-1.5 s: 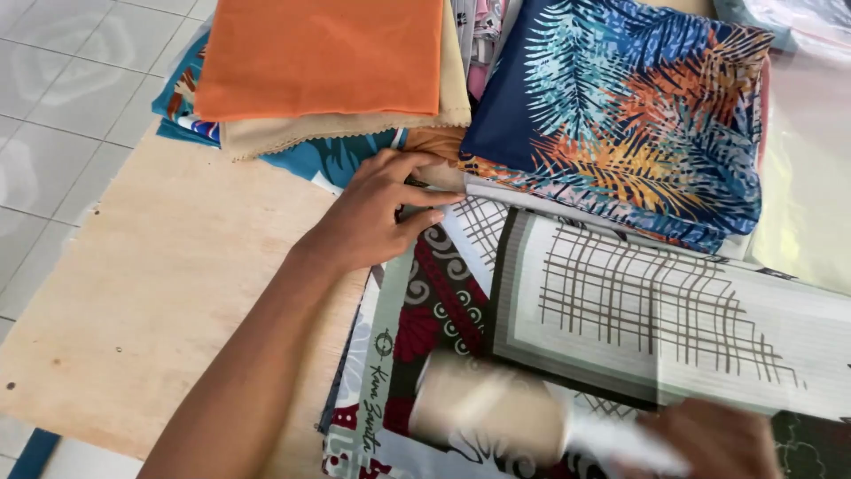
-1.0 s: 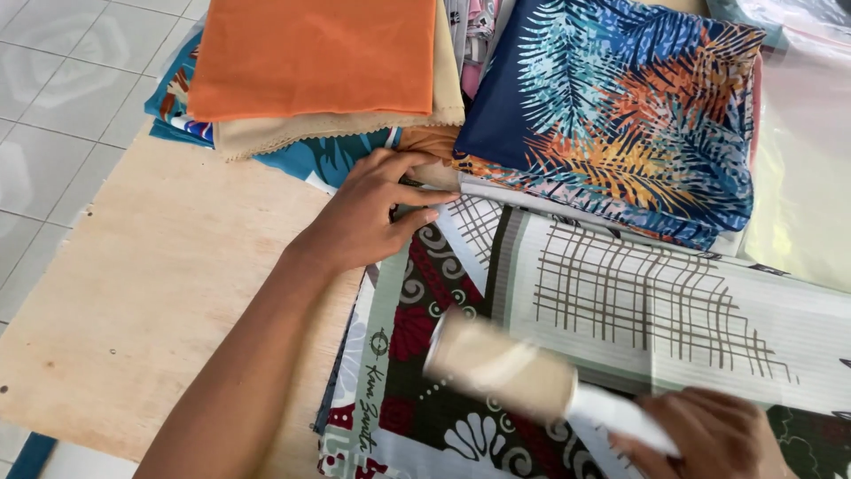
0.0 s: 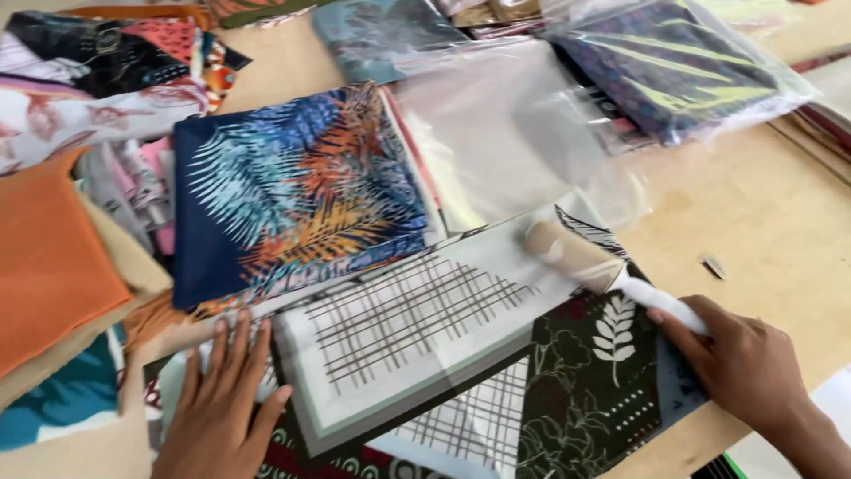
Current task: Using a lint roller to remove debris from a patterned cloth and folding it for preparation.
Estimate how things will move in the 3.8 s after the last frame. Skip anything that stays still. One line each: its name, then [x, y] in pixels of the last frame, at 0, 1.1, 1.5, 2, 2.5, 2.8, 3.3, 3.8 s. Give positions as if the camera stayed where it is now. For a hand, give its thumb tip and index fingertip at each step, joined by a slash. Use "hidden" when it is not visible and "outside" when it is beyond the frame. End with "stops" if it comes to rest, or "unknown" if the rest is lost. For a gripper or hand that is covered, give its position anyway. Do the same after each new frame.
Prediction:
lint roller with white handle: [598, 269] [600, 327] [584, 325] [618, 383] [610, 383] [620, 369] [630, 373] [653, 446]
left hand: [290, 390]/[270, 324] [295, 387]/[285, 320] [315, 392]/[324, 333] stops
right hand: [661, 324]/[680, 323] [694, 306]/[692, 329] [656, 301]/[649, 317] [662, 310]/[687, 343] [673, 331]/[696, 374] [689, 329]/[707, 375] [691, 325]/[715, 372] [686, 341]/[716, 383]

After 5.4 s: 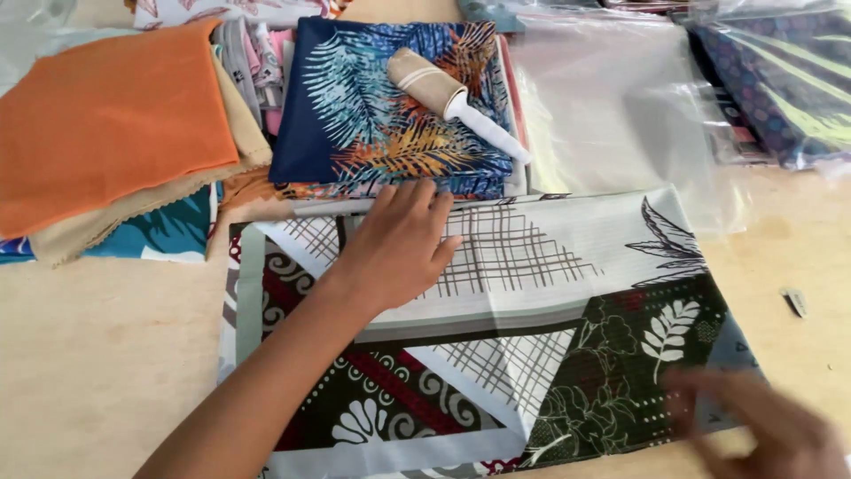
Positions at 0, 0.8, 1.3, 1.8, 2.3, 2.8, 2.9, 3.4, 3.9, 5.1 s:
left hand: [455, 239]/[445, 203] [479, 228]/[452, 225] [476, 225]/[459, 223] [480, 225]/[457, 226] [482, 220]/[469, 220] [478, 220]/[469, 211] [476, 218]/[474, 200] [476, 223]/[460, 221] [476, 225]/[458, 226] [473, 220]/[455, 228]
right hand: [687, 420]/[681, 408] outside/[596, 467] outside/[536, 465] [543, 478]/outside outside/[532, 477] outside outside outside/[518, 471] [596, 474]/[569, 448] [552, 466]/[542, 477]

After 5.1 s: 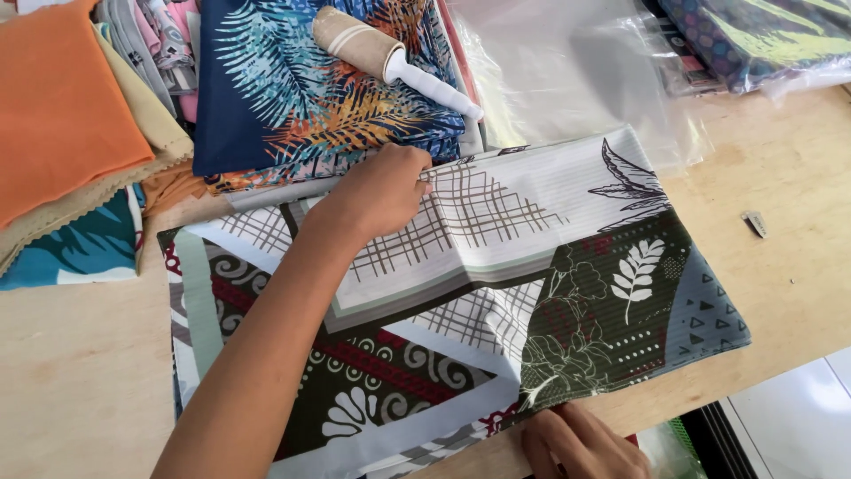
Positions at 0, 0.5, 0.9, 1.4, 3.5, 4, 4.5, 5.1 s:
green, white and maroon patterned cloth: [472, 282] [472, 280] [474, 279] [472, 272] hidden hidden [550, 422] [428, 302]
right hand: [540, 421]/[531, 434] [525, 412]/[525, 410] [509, 425]/[522, 422] [511, 443]/[515, 410] unknown

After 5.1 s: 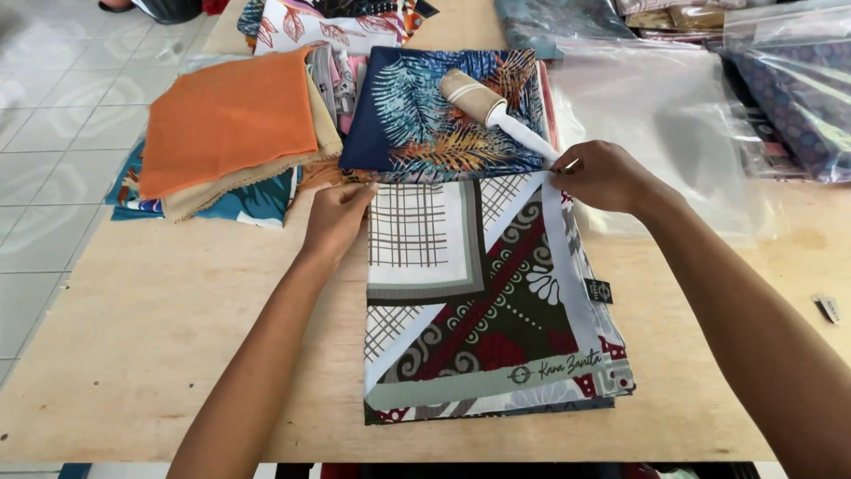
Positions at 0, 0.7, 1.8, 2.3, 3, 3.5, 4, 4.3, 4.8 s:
lint roller with white handle: [487, 106] [487, 106] [464, 271] [530, 311] [556, 375] [573, 292] [579, 350] [584, 337] [592, 317]
left hand: [377, 187]/[382, 190] [391, 219]/[400, 185] [382, 224]/[395, 203] [388, 222]/[400, 199] [484, 228]/[504, 207] [485, 227]/[504, 206] stops
right hand: [549, 179]/[557, 166] [513, 135]/[526, 120] [494, 312]/[505, 285] [560, 309]/[571, 284] [580, 361]/[591, 331] [601, 333]/[614, 309] [625, 296]/[633, 323] [634, 289]/[636, 309] [639, 279]/[640, 311]

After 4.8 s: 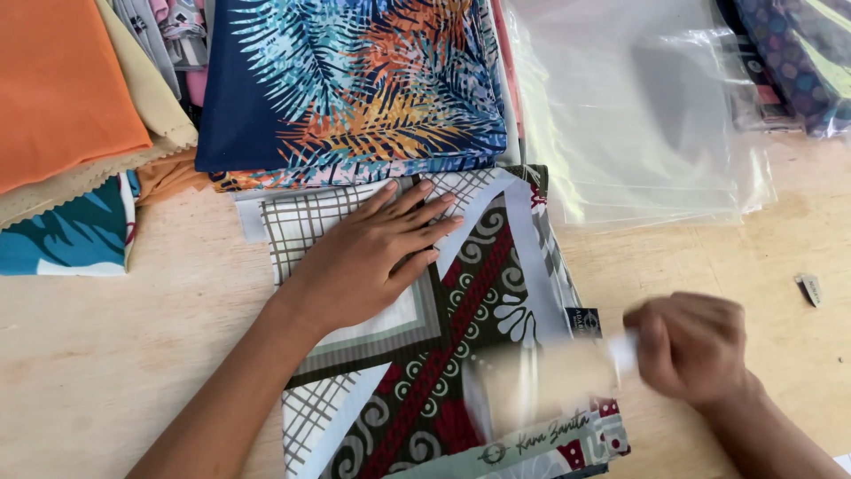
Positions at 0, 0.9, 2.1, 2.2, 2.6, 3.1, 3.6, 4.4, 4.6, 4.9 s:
lint roller with white handle: [578, 373] [541, 420] [587, 333] [579, 277] [587, 340] [583, 340] [549, 292] [583, 422] [559, 314] [591, 315]
right hand: [640, 325]/[634, 352] [606, 355]/[604, 364] [657, 302]/[665, 346] [657, 281]/[670, 330] [673, 292]/[684, 333] [675, 302]/[654, 329] [633, 301]/[635, 330] [640, 332]/[643, 357] [643, 311]/[653, 347] [683, 282]/[645, 300]

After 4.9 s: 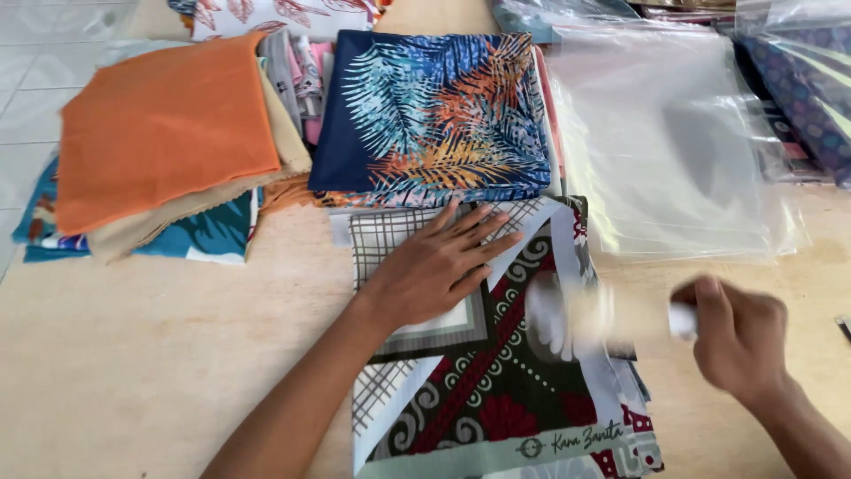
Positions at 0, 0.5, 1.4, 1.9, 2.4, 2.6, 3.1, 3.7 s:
lint roller with white handle: [618, 318] [499, 112] stops
green, white and maroon patterned cloth: [492, 339] [491, 335] [502, 382] [513, 313] [506, 397] [495, 407] [499, 414] [496, 403]
left hand: [487, 264]/[514, 230] [370, 221]/[352, 214] [355, 241]/[343, 218] [248, 373]/[245, 369] unknown
right hand: [701, 293]/[670, 314] [541, 142]/[556, 126] [612, 195]/[611, 201] unknown

